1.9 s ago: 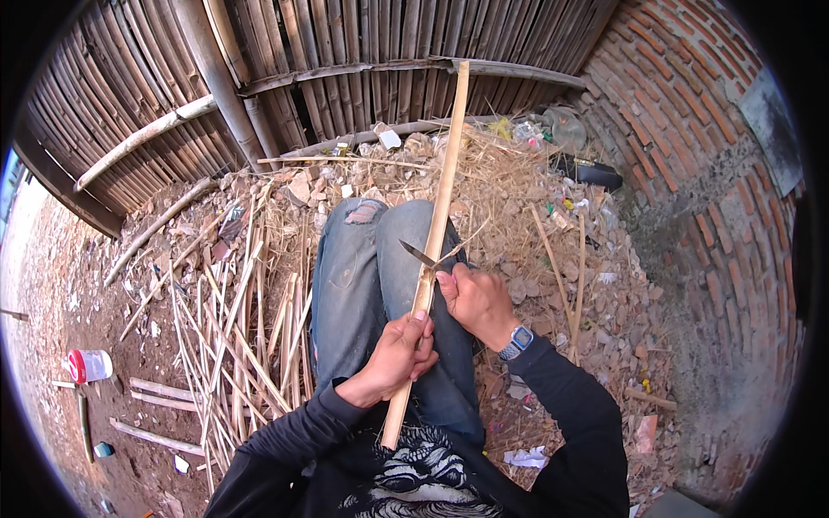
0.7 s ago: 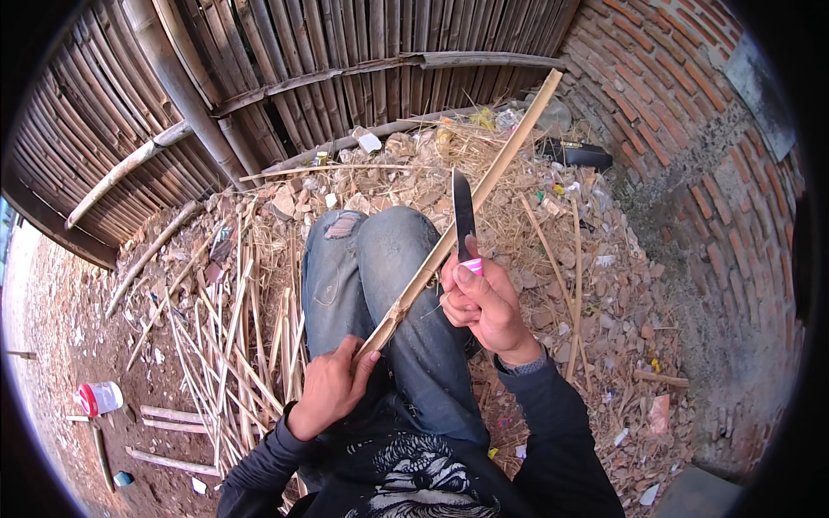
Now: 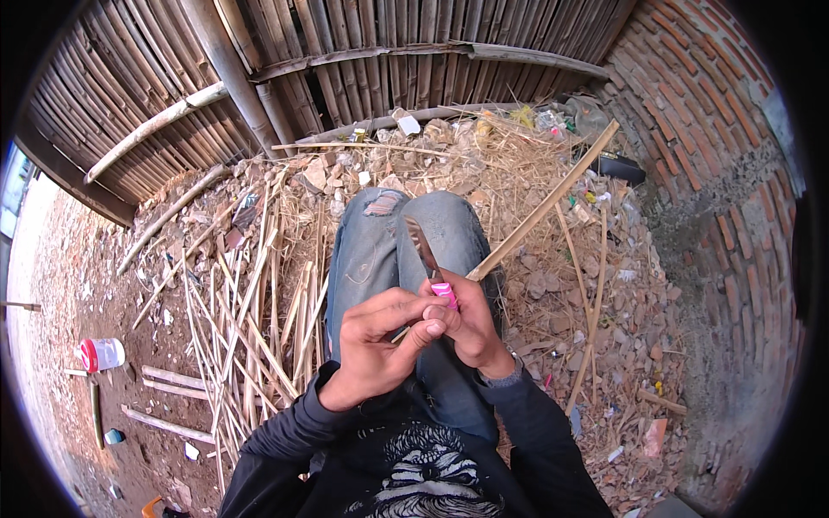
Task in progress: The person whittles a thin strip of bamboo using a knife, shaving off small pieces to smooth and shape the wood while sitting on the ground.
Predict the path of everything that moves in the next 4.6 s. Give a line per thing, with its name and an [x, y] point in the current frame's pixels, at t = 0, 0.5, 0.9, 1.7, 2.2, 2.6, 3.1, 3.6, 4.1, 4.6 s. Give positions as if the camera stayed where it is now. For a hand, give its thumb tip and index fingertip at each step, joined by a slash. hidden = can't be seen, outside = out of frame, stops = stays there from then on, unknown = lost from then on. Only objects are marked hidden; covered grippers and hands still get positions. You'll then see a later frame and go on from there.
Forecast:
knife with pink handle: [435, 275] [432, 278] [429, 280] [439, 276] [434, 282] [428, 287] [427, 286] [434, 279] [433, 282] [423, 292]
left hand: [442, 326]/[438, 298] [443, 328]/[444, 301] [453, 342]/[444, 306] [421, 321]/[422, 311] [420, 316]/[413, 313] [422, 317]/[412, 312] [414, 317]/[407, 314] [392, 299]/[401, 305] [427, 330]/[428, 319] [423, 326]/[426, 325]
right hand: [423, 310]/[425, 302] [427, 310]/[431, 311] [426, 317]/[432, 313] [423, 294]/[435, 310] [418, 293]/[433, 312] [419, 296]/[429, 313] [418, 298]/[426, 313] [426, 294]/[433, 315] [419, 306]/[437, 314] [411, 311]/[426, 319]

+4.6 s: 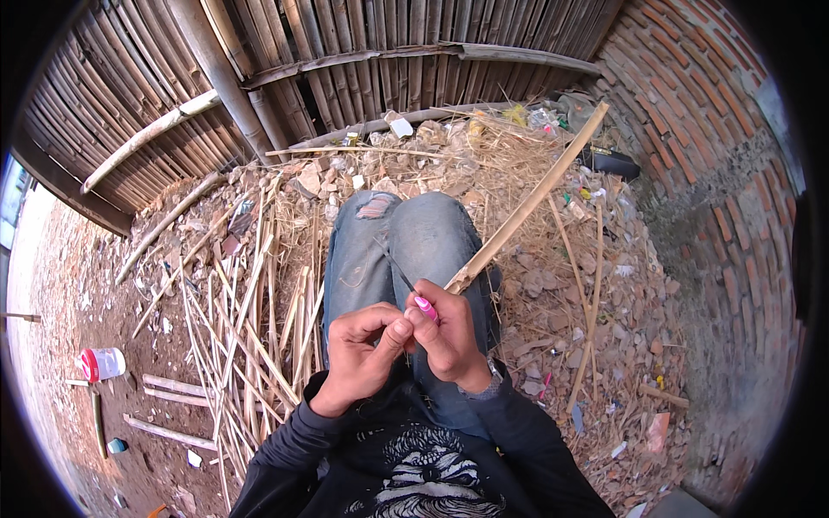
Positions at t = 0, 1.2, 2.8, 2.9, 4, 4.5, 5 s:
long thin bamboo strip: [497, 240] [477, 238] [480, 228] [480, 229] hidden [489, 231] [490, 222]
knife with pink handle: [414, 294] [528, 267] [500, 385] [499, 385] [536, 279] [502, 336] [494, 301]
left hand: [415, 328]/[419, 326] [398, 340]/[409, 339] stops
right hand: [403, 313]/[419, 320] [498, 293]/[503, 273] outside/[456, 471] outside/[451, 468] [520, 316]/[518, 302] [486, 349]/[494, 345] [495, 311]/[501, 310]

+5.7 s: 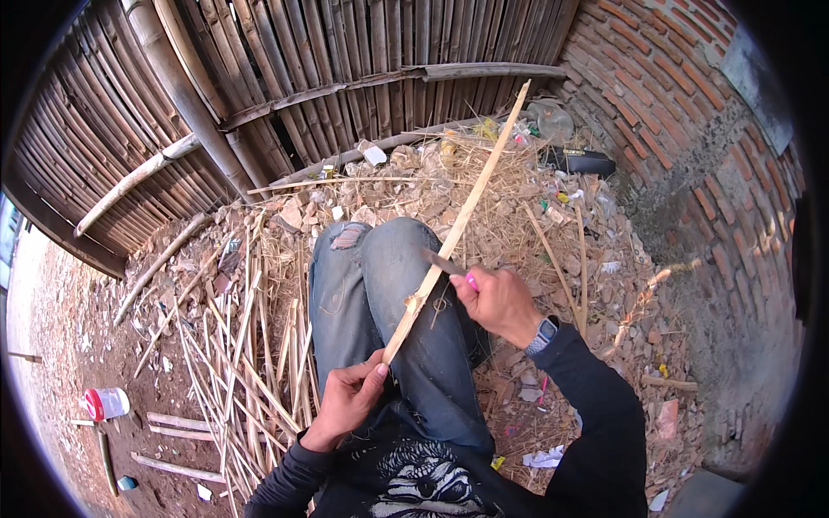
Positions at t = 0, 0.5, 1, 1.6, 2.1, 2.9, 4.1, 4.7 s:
long thin bamboo strip: [452, 241] [450, 247] [427, 265] [416, 272] [402, 259] [293, 250] [429, 228] [422, 235]
knife with pink handle: [459, 272] [503, 223] [458, 258] [552, 194] [555, 213] [433, 293] [417, 329] [438, 278]
left hand: [382, 369]/[388, 379] [372, 381]/[386, 387] [324, 409]/[323, 391] [300, 419]/[300, 404] [301, 416]/[301, 401] [275, 401]/[290, 409] [366, 388]/[358, 365] [368, 383]/[358, 362]
right hand: [455, 278]/[477, 287] [498, 231]/[515, 248] [454, 265]/[472, 268] [558, 174]/[553, 215] [536, 219]/[547, 247] [432, 300]/[454, 297] [417, 342]/[443, 337] [435, 288]/[462, 292]

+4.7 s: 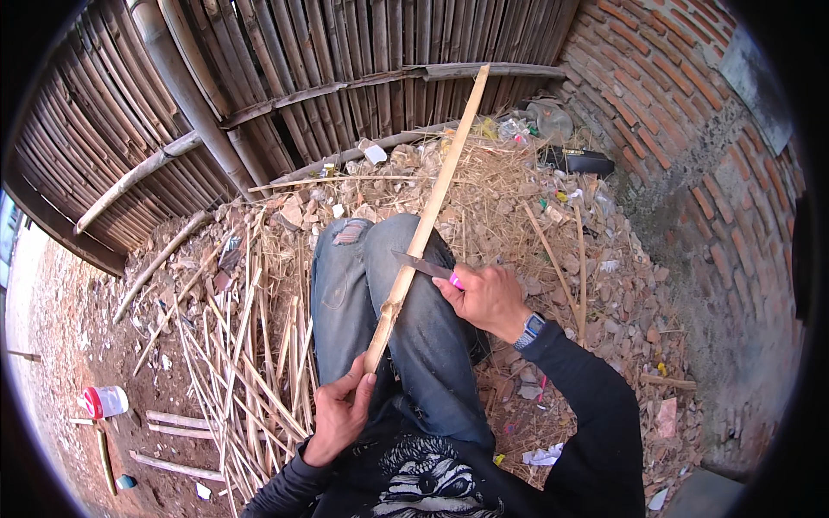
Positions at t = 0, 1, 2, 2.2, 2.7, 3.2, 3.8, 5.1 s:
long thin bamboo strip: [425, 231] [407, 260] [394, 267] [393, 274] [394, 278] [406, 270] [407, 263] [435, 239]
knife with pink handle: [440, 273] [525, 158] [519, 143] [520, 167] [515, 151] [506, 181] [474, 187] [441, 242]
left hand: [370, 377]/[360, 356] [315, 408]/[311, 388] [281, 416]/[289, 410] [280, 420]/[286, 413] [280, 413]/[287, 411] [286, 412]/[295, 409] [304, 404]/[303, 428] [360, 376]/[363, 389]
right hand: [437, 283]/[464, 287] [522, 160]/[535, 179] [521, 147]/[520, 169] [526, 173]/[524, 195] [516, 159]/[517, 187] [514, 179]/[520, 215] [485, 186]/[490, 215] [452, 239]/[459, 259]

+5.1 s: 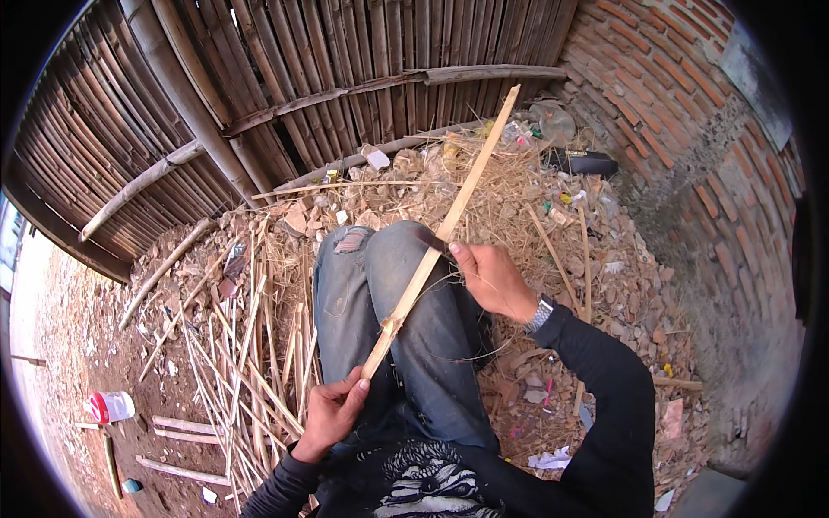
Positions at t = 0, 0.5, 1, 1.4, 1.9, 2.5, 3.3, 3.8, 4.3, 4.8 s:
long thin bamboo strip: [439, 245] [439, 232] [434, 247] [447, 225] [452, 221] [449, 224] [437, 231] [427, 250] [432, 244] [444, 232]
knife with pink handle: [444, 249] [419, 291] [450, 300] [464, 262] [438, 283] [455, 313] [441, 293] [432, 281] [435, 272] [458, 217]
left hand: [364, 383]/[368, 395] [374, 368]/[386, 378] [367, 368]/[393, 367] [377, 370]/[366, 349] [385, 363]/[374, 339] [397, 352]/[407, 342] [393, 351]/[399, 333] [390, 352]/[407, 335] [414, 358]/[416, 335] [397, 359]/[387, 331]
right hand: [456, 246]/[464, 266] [437, 297]/[449, 311] [448, 284]/[472, 320] [449, 277]/[457, 285] [425, 295]/[437, 284] [431, 291]/[442, 305] [532, 254]/[532, 248] [438, 293]/[457, 298] [439, 284]/[461, 292] [472, 221]/[467, 241]

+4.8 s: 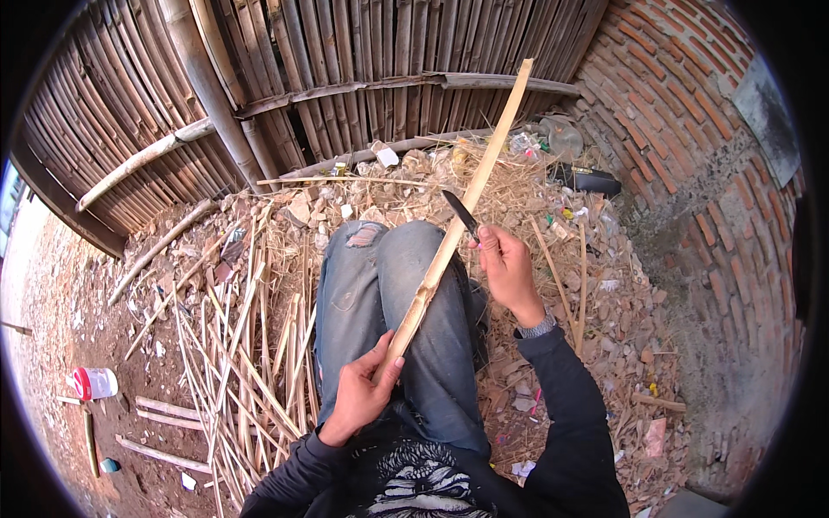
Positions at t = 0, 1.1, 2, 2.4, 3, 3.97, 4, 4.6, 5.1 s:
long thin bamboo strip: [453, 236] [335, 248] [444, 263] [442, 260] [435, 266] [426, 257] [429, 258] [415, 270] [422, 260]
knife with pink handle: [469, 223] [533, 272] [431, 314] [442, 275] [563, 174] [438, 282] [446, 268] [627, 114] [453, 257]
left hand: [398, 358]/[389, 329] [279, 270]/[284, 212] [397, 343]/[403, 337] [388, 347]/[390, 349] [364, 364]/[370, 364] [366, 358]/[369, 344] [365, 358]/[368, 344] [354, 376]/[355, 366] [368, 363]/[375, 356]
right hand: [484, 227]/[475, 247] [520, 276]/[516, 264] [436, 330]/[458, 324] [444, 290]/[471, 300] [561, 180]/[566, 214] [437, 291]/[469, 297] [440, 285]/[471, 293] [627, 118]/[630, 161] [463, 261]/[473, 278]

